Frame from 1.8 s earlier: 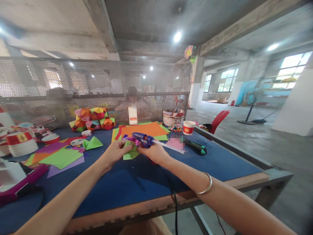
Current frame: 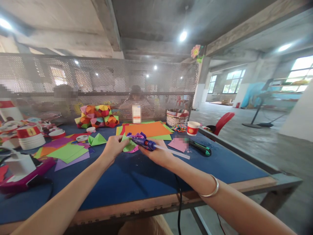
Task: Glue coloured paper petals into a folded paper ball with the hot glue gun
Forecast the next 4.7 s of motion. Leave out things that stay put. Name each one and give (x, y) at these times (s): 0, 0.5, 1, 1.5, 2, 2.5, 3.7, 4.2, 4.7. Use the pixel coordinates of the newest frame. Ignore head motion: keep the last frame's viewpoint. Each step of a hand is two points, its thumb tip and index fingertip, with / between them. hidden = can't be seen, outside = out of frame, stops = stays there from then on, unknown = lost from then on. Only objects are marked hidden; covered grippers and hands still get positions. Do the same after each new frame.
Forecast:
blue hot glue gun: (144, 143) (145, 143) (144, 142) (145, 141) (151, 135) (149, 138) (144, 141) (145, 140) (147, 140)
green folded paper petal: (128, 144) (128, 144) (128, 144) (127, 143) (135, 150) (135, 151) (135, 154) (136, 153) (137, 152)
left hand: (130, 140)/(127, 145) (130, 141)/(127, 145) (129, 140)/(127, 144) (129, 139)/(128, 143) (141, 146)/(140, 149) (141, 148)/(138, 152) (138, 152)/(137, 154) (136, 151)/(139, 152) unknown
right hand: (139, 147)/(139, 148) (138, 147)/(140, 148) (139, 147)/(140, 148) (140, 146)/(142, 148) (140, 142)/(147, 142) (137, 147)/(144, 145) (138, 148)/(139, 148) (140, 150)/(140, 147) (141, 148)/(140, 145)

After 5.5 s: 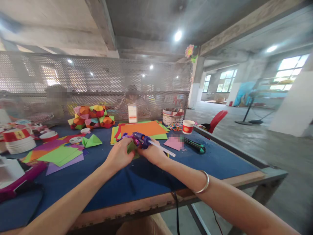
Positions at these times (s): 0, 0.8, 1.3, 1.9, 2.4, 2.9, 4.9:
blue hot glue gun: (141, 140) (145, 137) (144, 138) (148, 132) (147, 134) (145, 135) (144, 135)
green folded paper petal: (133, 149) (136, 146) (139, 148) (137, 147) (118, 142) stops
left hand: (132, 150)/(136, 145) (127, 145)/(127, 149) (127, 148)/(128, 151) (130, 137)/(124, 144) (96, 133)/(93, 133) (97, 116)/(92, 134) unknown
right hand: (138, 149)/(136, 145) (141, 146)/(143, 144) (140, 147)/(142, 145) (142, 135)/(140, 134) (141, 139)/(141, 141) (140, 139)/(139, 140) (141, 141)/(139, 139)

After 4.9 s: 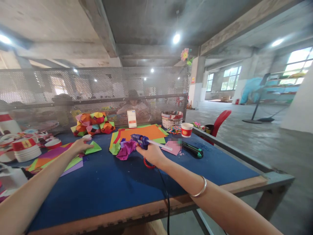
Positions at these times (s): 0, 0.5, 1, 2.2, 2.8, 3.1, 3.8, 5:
green folded paper petal: hidden (114, 142) hidden (133, 151) (133, 150) (133, 151) (133, 155) (130, 153)
green folded paper petal: hidden (111, 146) hidden (123, 165) (128, 168) (127, 158) (128, 152) (126, 151)
right hand: (137, 147)/(135, 145) (137, 142)/(138, 144) (136, 143)/(136, 142) (135, 148)/(137, 147) (136, 148)/(138, 147) (134, 149)/(135, 147) stops

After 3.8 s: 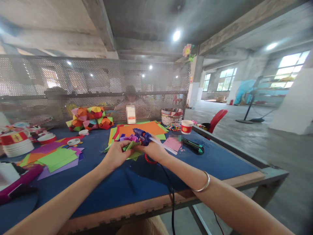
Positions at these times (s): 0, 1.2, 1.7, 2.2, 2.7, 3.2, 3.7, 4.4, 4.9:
green folded paper petal: (134, 151) (131, 148) (134, 154) (136, 146) (138, 146) (137, 148) (132, 152) (131, 151) (128, 148)
left hand: (137, 150)/(137, 149) (135, 147)/(134, 144) (135, 152)/(135, 153) (127, 142)/(127, 143) (130, 140)/(122, 147) (136, 141)/(133, 141) (134, 151)/(135, 150) (131, 153)/(135, 151) (133, 143)/(131, 145)
right hand: (133, 147)/(135, 138) (134, 145)/(136, 141) (132, 149)/(135, 145) (138, 143)/(138, 136) (139, 142)/(140, 139) (138, 143)/(140, 140) (133, 147)/(135, 143) (134, 147)/(137, 144) (134, 143)/(134, 143)

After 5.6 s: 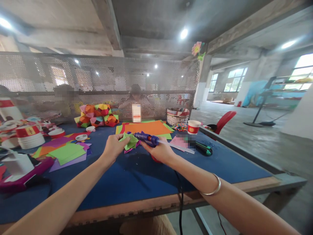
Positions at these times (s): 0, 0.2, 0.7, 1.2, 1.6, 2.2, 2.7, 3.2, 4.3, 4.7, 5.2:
green folded paper petal: (130, 141) (130, 142) (130, 142) (130, 141) (129, 140) (137, 149) (137, 151) (136, 152) (136, 152) (135, 151) (139, 154)
left hand: (131, 138)/(130, 141) (131, 138)/(130, 142) (132, 138)/(130, 143) (131, 137)/(130, 140) (132, 136)/(131, 137) (144, 146)/(141, 148) (143, 147)/(141, 149) (143, 149)/(142, 149) (142, 150)/(141, 149) (140, 147)/(138, 150) (139, 149)/(137, 154)
right hand: (140, 142)/(142, 145) (140, 143)/(143, 146) (140, 143)/(144, 148) (141, 142)/(144, 146) (143, 139)/(144, 142) (139, 142)/(145, 141) (138, 143)/(144, 143) (137, 146)/(143, 145) (139, 143)/(139, 142) (138, 147)/(143, 146) (142, 150)/(144, 147)

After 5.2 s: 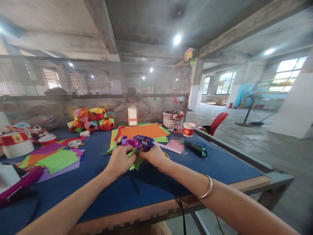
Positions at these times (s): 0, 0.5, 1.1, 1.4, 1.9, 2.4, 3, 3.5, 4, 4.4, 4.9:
blue hot glue gun: (144, 143) (148, 139) (147, 140) (147, 140) (146, 140) (146, 141) (148, 137) (149, 137) (148, 137) (143, 144) (143, 144)
green folded paper petal: (135, 159) (134, 154) (135, 157) (136, 158) (130, 146) (133, 147) (136, 152) (135, 153) (127, 146) stops
left hand: (135, 154)/(133, 159) (134, 150)/(134, 154) (136, 152)/(134, 157) (135, 153)/(132, 158) (129, 142)/(129, 146) (131, 142)/(133, 144) (135, 150)/(137, 149) (137, 148)/(132, 152) (132, 143)/(130, 143) (129, 141)/(127, 144) (129, 143)/(128, 144)
right hand: (138, 154)/(141, 151) (136, 148)/(141, 148) (137, 150)/(140, 150) (137, 150)/(140, 150) (132, 146)/(137, 149) (130, 151)/(138, 151) (139, 147)/(145, 143) (139, 146)/(143, 143) (139, 142)/(142, 148) (137, 150)/(143, 160) (136, 150)/(141, 157)

